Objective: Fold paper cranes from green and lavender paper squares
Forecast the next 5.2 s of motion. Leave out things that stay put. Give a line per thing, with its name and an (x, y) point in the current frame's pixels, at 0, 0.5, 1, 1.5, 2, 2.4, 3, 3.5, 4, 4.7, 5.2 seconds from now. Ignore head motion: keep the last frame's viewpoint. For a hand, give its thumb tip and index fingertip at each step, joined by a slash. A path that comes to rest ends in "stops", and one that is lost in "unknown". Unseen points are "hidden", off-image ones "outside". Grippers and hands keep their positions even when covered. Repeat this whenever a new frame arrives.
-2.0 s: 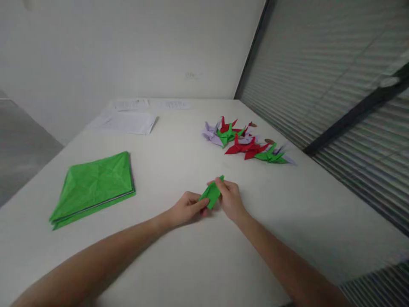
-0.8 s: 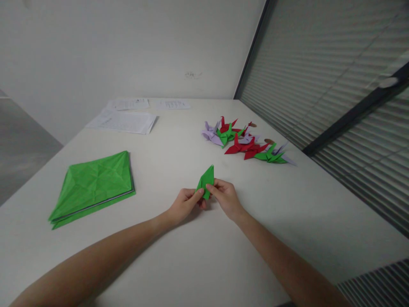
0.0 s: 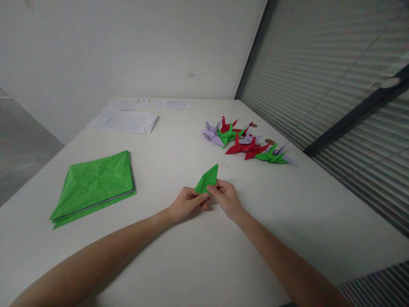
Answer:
green origami crane: (207, 180) (209, 182) (207, 180) (208, 182) (213, 192) (213, 193) (207, 183) stops
left hand: (211, 195)/(210, 203) (209, 195)/(206, 204) (205, 190)/(200, 203) (209, 197)/(205, 203) (211, 200)/(204, 213) (209, 197)/(204, 215) (209, 195)/(205, 204) (205, 190)/(204, 208) (209, 197)/(209, 206) (208, 192)/(204, 206) (207, 191)/(203, 204)
right hand: (207, 186)/(213, 194) (204, 190)/(203, 192) (205, 186)/(209, 192) (205, 190)/(202, 192) (205, 190)/(203, 192) (208, 184)/(206, 190) (206, 187)/(206, 196) (206, 187)/(207, 193) (206, 189)/(207, 201) (207, 189)/(214, 205) (207, 188)/(212, 203)

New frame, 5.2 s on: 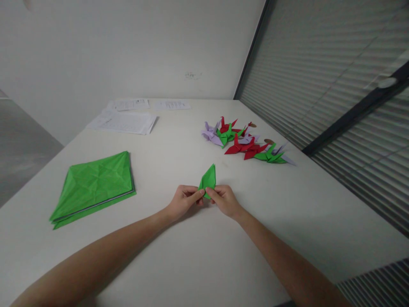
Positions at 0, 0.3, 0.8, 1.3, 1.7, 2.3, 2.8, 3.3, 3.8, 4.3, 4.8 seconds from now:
green origami crane: (208, 182) (208, 180) (199, 177) (200, 176) (201, 178) (201, 185) (204, 195) (205, 196) (202, 197) (204, 197) (207, 190)
left hand: (207, 191)/(203, 204) (201, 185)/(201, 188) (203, 187)/(201, 189) (205, 189)/(204, 188) (204, 189)/(201, 186) (204, 187)/(200, 186) (209, 194)/(201, 189) (210, 198)/(205, 189) (207, 192)/(206, 188) (209, 195)/(206, 195) (210, 194)/(205, 196)
right hand: (207, 188)/(212, 203) (207, 184)/(212, 197) (205, 185)/(209, 189) (204, 189)/(208, 187) (205, 188)/(206, 187) (203, 189)/(207, 192) (205, 187)/(208, 186) (208, 183)/(211, 184) (207, 186)/(210, 175) (209, 183)/(210, 174) (215, 177)/(217, 179)

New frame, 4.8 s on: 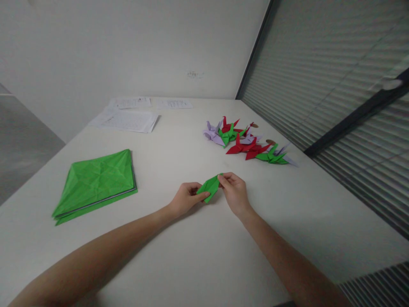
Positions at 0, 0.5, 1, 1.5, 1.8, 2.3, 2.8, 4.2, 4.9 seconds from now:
green origami crane: (208, 188) (210, 182) (206, 179) (206, 180) (206, 180) (205, 180) (206, 182) (205, 186) (203, 182)
left hand: (211, 193)/(207, 195) (209, 190)/(207, 184) (206, 188)/(200, 177) (207, 189)/(199, 181) (209, 193)/(204, 183) (204, 188)/(202, 186) (202, 183)/(201, 185) (207, 188)/(201, 179) (205, 186)/(199, 177)
right hand: (217, 176)/(219, 178) (208, 184)/(211, 186) (206, 187)/(212, 175) (208, 185)/(214, 178) (207, 187)/(213, 176) (207, 188)/(207, 183) (210, 188)/(206, 188) (206, 187)/(208, 188) (206, 188)/(202, 186)

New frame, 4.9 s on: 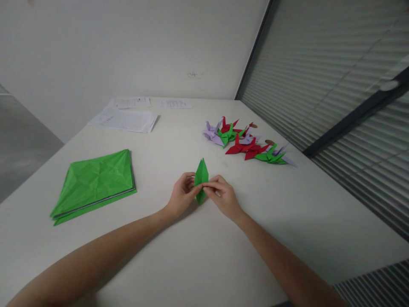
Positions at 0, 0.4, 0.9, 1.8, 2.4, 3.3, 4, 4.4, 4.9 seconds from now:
left hand: (204, 186)/(198, 177) (205, 187)/(200, 174) (205, 189)/(201, 179) (205, 190)/(203, 181) (206, 188)/(203, 180) (206, 187)/(201, 192) (206, 188)/(199, 194) (206, 188)/(201, 192) (209, 194)/(206, 188)
right hand: (205, 188)/(201, 186) (207, 186)/(209, 173) (209, 184)/(209, 174) (210, 185)/(208, 187) (207, 186)/(211, 177) (207, 185)/(209, 189) (205, 188)/(211, 193) (206, 187)/(211, 192) (208, 184)/(214, 192)

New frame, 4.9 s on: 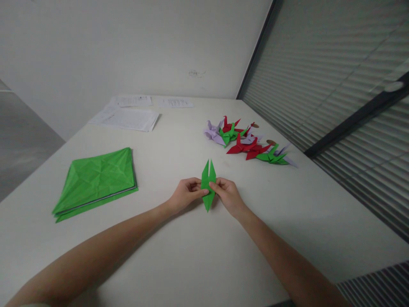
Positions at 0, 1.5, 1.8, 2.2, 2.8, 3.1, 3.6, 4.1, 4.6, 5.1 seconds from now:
green origami crane: (208, 186) (210, 189) (207, 188) (201, 193) (197, 200) (196, 202) (197, 204) stops
left hand: (210, 192)/(207, 187) (210, 191)/(204, 201) (207, 187)/(203, 198) (207, 182)/(203, 184) (208, 189)/(206, 193) (210, 191)/(206, 194) (211, 187)/(207, 190) (209, 185)/(209, 190) (210, 184)/(209, 188) (210, 183)/(210, 187)
right hand: (209, 183)/(215, 191) (206, 187)/(205, 190) (205, 188)/(208, 193) (211, 183)/(210, 193) (214, 183)/(212, 181) (210, 190)/(213, 186) (210, 188)/(211, 192) (209, 187)/(207, 189) stops

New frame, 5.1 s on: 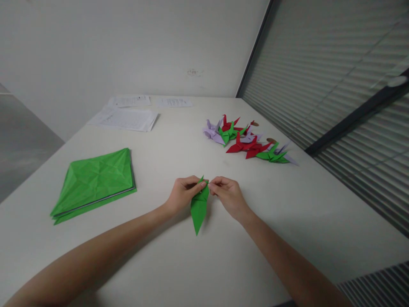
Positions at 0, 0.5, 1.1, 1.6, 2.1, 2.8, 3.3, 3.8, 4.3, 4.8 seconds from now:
green origami crane: (199, 204) (198, 204) (196, 204) (194, 205) (194, 203) (208, 181) (204, 182) (209, 188) (210, 186) (213, 186)
left hand: (209, 184)/(209, 187) (210, 184)/(210, 187) (210, 184)/(207, 187) (209, 185)/(205, 188) (209, 182)/(206, 186) (207, 180)/(200, 185) (207, 185)/(206, 186) (211, 190)/(206, 198) (211, 190)/(209, 199) (210, 191)/(208, 201)
right hand: (208, 185)/(209, 187) (208, 186)/(210, 188) (207, 187)/(211, 188) (207, 187)/(210, 190) (208, 184)/(210, 192) (214, 177)/(217, 183) (214, 176)/(208, 179) (206, 186)/(206, 184) (209, 182)/(209, 186) (216, 175)/(215, 178)

